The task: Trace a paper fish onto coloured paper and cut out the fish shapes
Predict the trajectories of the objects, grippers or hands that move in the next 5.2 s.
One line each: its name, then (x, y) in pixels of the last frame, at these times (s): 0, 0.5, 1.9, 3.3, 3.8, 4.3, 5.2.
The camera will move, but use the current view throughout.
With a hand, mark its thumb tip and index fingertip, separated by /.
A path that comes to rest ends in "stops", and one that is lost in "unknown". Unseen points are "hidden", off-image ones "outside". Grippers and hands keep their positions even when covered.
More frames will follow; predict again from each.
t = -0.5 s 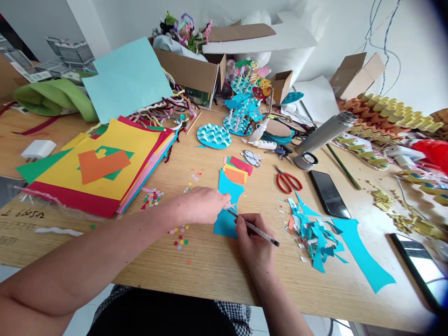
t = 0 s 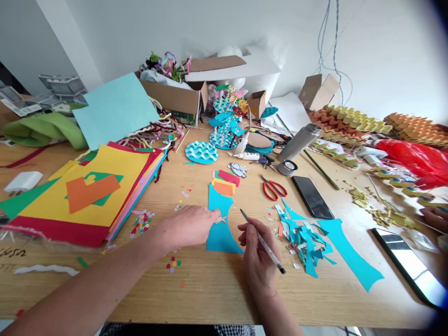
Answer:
black and clear pen: (262, 242) (268, 238) (269, 248) hidden (290, 234) (284, 228) (262, 241)
small white paper fish: (220, 219) (219, 213) (199, 207) (243, 167) (239, 168) stops
left hand: (208, 225)/(218, 222) (200, 222)/(222, 210) (192, 206)/(196, 205) (250, 168)/(246, 166) (237, 172)/(241, 168) (214, 244)/(222, 238) (225, 248)/(223, 246)

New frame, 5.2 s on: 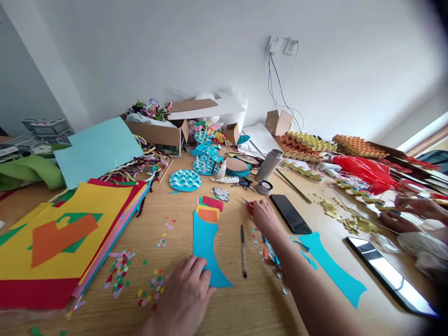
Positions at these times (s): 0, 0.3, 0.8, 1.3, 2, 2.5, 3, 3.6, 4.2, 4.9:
blue paper piece with a curved edge: (205, 248) (205, 248) (205, 248) (205, 248) (205, 248) (205, 248) (204, 246) (201, 223) (185, 216) (177, 212)
red-handled scissors: (251, 206) (247, 204) (215, 221) (217, 222) (213, 228) (214, 225) (222, 224) (237, 218) (237, 223) (214, 249)
left hand: (211, 284)/(210, 282) (210, 281)/(208, 284) (209, 282)/(206, 284) (208, 282)/(207, 284) (208, 282)/(208, 282) (208, 282)/(207, 282) (207, 282)/(208, 282) (190, 233)/(189, 225) (179, 227)/(184, 226) (170, 222)/(176, 221)
right hand: (257, 211)/(253, 209) (247, 203)/(244, 197) (218, 224)/(212, 217) (220, 223)/(215, 217) (217, 227)/(212, 223) (219, 227)/(212, 222) (213, 225)/(217, 212) (229, 212)/(231, 201) (227, 212)/(236, 205) (193, 251)/(206, 249)

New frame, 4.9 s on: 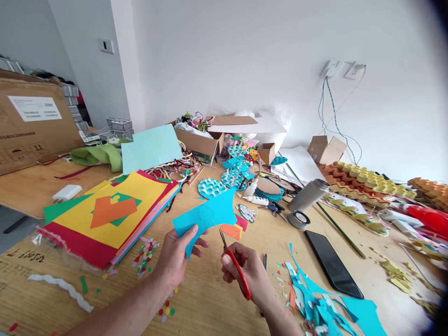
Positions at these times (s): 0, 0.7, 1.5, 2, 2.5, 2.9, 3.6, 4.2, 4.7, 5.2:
blue paper piece with a curved edge: (205, 217) (215, 224) (215, 225) (215, 225) (216, 227) (216, 228) (211, 224) (217, 232) stops
red-handled scissors: (236, 268) (237, 264) (238, 264) (237, 262) (239, 262) (239, 262) (241, 263) stops
left hand: (200, 224)/(203, 225) (209, 233)/(212, 230) (209, 234)/(211, 231) (210, 234)/(212, 234) (209, 235)/(213, 239) (209, 236)/(211, 239) (207, 230)/(209, 236) (211, 237)/(212, 244) stops
right hand: (216, 261)/(226, 265) (221, 250)/(228, 262) (222, 249)/(228, 261) (220, 248)/(229, 262) (219, 250)/(232, 263) (221, 247)/(229, 263) (221, 251)/(231, 269) (226, 248)/(234, 266) (228, 247)/(233, 265) (224, 248)/(235, 265)

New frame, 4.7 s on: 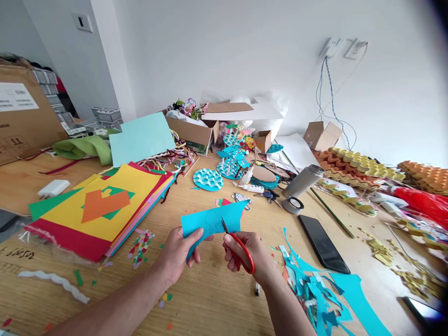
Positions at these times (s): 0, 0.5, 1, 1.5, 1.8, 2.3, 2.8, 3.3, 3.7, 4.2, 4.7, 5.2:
blue paper piece with a curved edge: (212, 221) (211, 220) (214, 225) (214, 225) (213, 224) (216, 228) (221, 236) (227, 251) (229, 266) (215, 242) (218, 247) (218, 248)
red-handled scissors: (239, 247) (237, 247) (238, 248) (239, 249) (238, 248) (242, 255) (251, 278) (255, 280) (259, 303) (246, 325) (228, 311) (227, 308)
left hand: (207, 227)/(209, 232) (206, 227)/(209, 233) (209, 231)/(211, 238) (210, 231)/(211, 238) (208, 231)/(210, 238) (211, 235)/(211, 240) (215, 243)/(213, 249) (222, 255)/(220, 261) (227, 266)/(221, 269) (217, 244)/(218, 246) (219, 250)/(215, 256) (219, 250)/(215, 258)
right hand: (222, 235)/(228, 251) (218, 235)/(229, 251) (221, 234)/(227, 251) (220, 237)/(229, 251) (221, 236)/(228, 251) (224, 240)/(231, 258) (234, 258)/(235, 279) (238, 258)/(241, 282) (245, 275)/(244, 302) (231, 294)/(231, 313) (214, 280)/(218, 299) (212, 279)/(217, 296)

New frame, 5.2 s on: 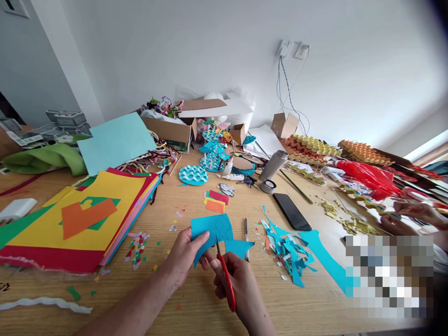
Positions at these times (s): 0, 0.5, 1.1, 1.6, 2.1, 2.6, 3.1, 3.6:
blue paper piece with a curved edge: (212, 231) (212, 233) (211, 234) (209, 235) (211, 239) stops

